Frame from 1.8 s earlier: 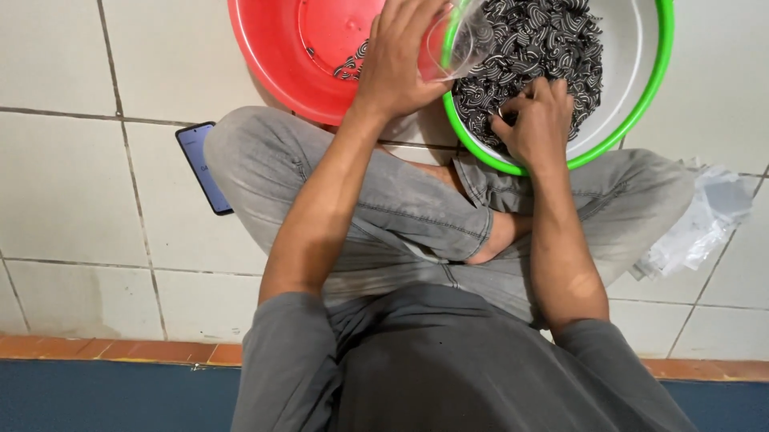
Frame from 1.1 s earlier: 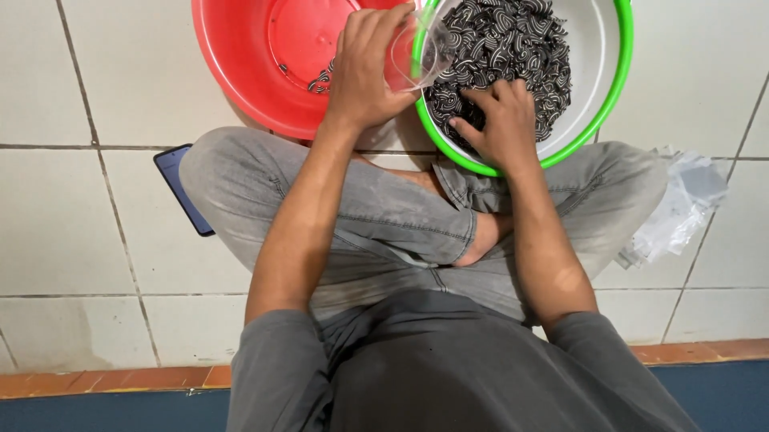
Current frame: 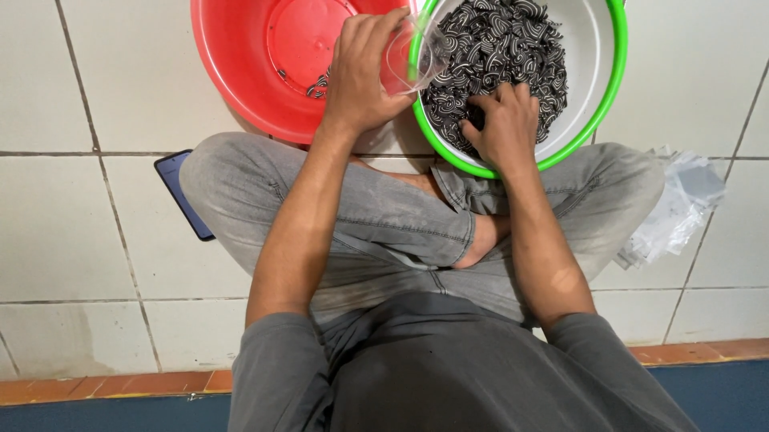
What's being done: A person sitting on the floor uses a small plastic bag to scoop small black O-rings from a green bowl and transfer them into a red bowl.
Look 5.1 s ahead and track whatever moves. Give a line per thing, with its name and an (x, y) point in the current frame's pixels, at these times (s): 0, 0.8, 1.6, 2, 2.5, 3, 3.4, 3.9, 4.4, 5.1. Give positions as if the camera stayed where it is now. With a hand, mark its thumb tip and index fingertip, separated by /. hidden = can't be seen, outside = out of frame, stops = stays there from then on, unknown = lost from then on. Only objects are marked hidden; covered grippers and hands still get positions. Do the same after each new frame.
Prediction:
small clear plastic bag: (411, 55) (410, 55) (411, 55) (409, 56) (409, 55) (410, 55) (410, 58) (413, 63) (415, 65) (426, 78)
round black-and-white spiral chip: hidden hidden hidden (460, 112) (460, 112) (481, 113) (523, 7) stops
left hand: (431, 78)/(406, 9) (428, 80)/(406, 12) (426, 82)/(405, 12) (422, 82)/(404, 11) (425, 81)/(404, 8) (429, 81)/(404, 11) (429, 85)/(409, 15) (424, 93)/(415, 19) (424, 98)/(415, 25) (420, 107)/(434, 32)
right hand: (466, 124)/(476, 97) (457, 124)/(476, 92) (464, 114)/(481, 86) (478, 103)/(486, 95) (496, 90)/(521, 52) (474, 110)/(485, 113) (483, 101)/(491, 81) (480, 101)/(497, 78) (480, 103)/(490, 95) (514, 89)/(517, 88)

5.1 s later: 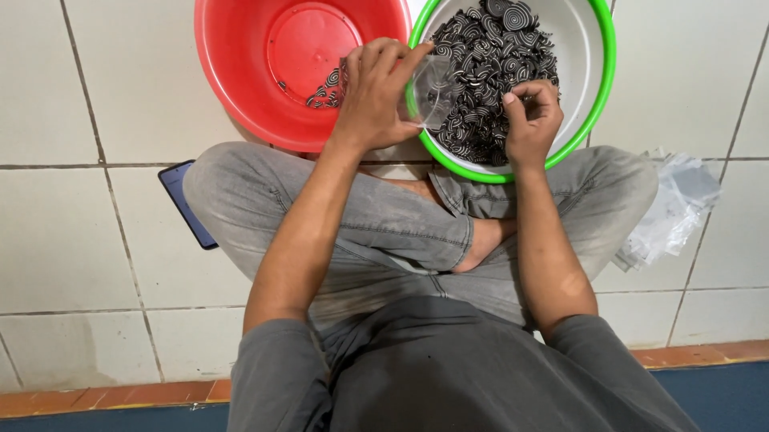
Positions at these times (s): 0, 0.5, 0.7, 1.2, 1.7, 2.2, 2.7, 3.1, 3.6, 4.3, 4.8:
left hand: (418, 116)/(429, 45) (428, 115)/(435, 45) (423, 118)/(429, 42) (421, 118)/(428, 37) (423, 112)/(427, 41) (422, 117)/(433, 47) (430, 114)/(423, 41) stops
right hand: (509, 97)/(512, 97) (491, 103)/(496, 83) (489, 114)/(489, 103) (472, 117)/(479, 110) (515, 92)/(515, 90) (478, 110)/(476, 99) (469, 125)/(472, 113) (460, 133)/(465, 120) (468, 126)/(475, 116) (488, 114)/(491, 108) (453, 117)/(461, 103)

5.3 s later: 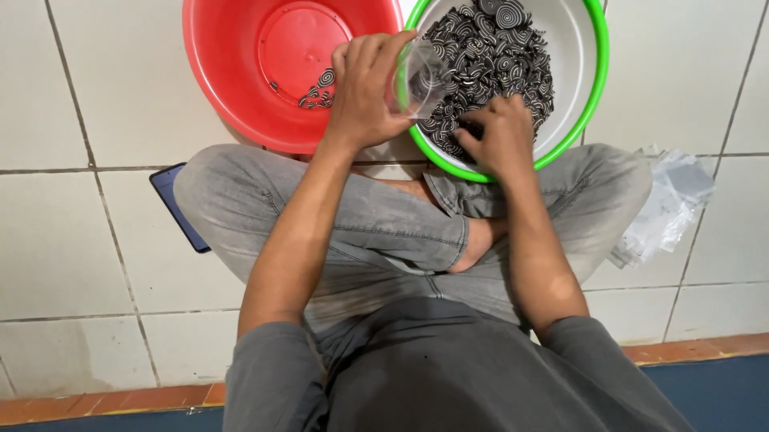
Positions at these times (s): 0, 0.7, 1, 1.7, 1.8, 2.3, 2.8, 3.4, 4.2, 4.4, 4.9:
small clear plastic bag: (415, 78) (314, 43) (344, 46) (321, 53) (320, 52) (323, 48) (416, 92) (415, 79) stops
left hand: (426, 110)/(414, 32) (341, 56)/outside (375, 54)/(316, 4) (336, 61)/outside (332, 60)/outside (347, 62)/outside (422, 117)/(426, 50) (433, 109)/(416, 34) stops
right hand: (460, 133)/(465, 114) (468, 114)/(482, 76) (451, 133)/(456, 105) (488, 98)/(506, 62) (463, 114)/(466, 106) (463, 121)/(468, 121) (498, 98)/(500, 95) (462, 120)/(475, 103) (477, 105)/(485, 78) (460, 123)/(462, 93) (462, 120)/(467, 112)

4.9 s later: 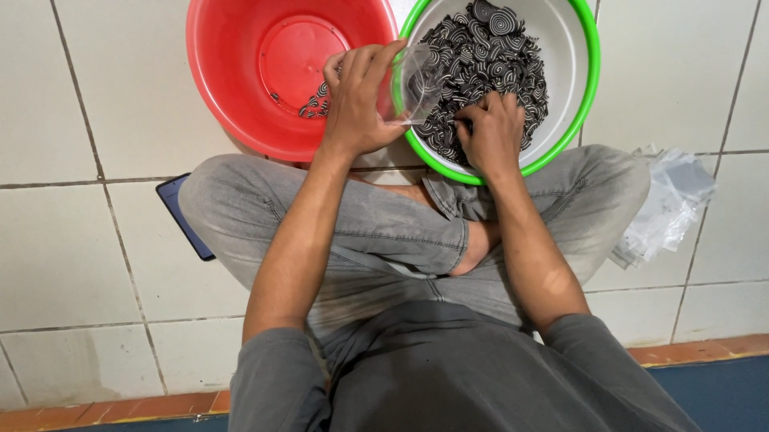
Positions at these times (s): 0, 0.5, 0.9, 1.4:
right hand: (458, 122)/(462, 114) (462, 119)/(464, 112) (456, 127)/(461, 117) (483, 107)/(489, 98)

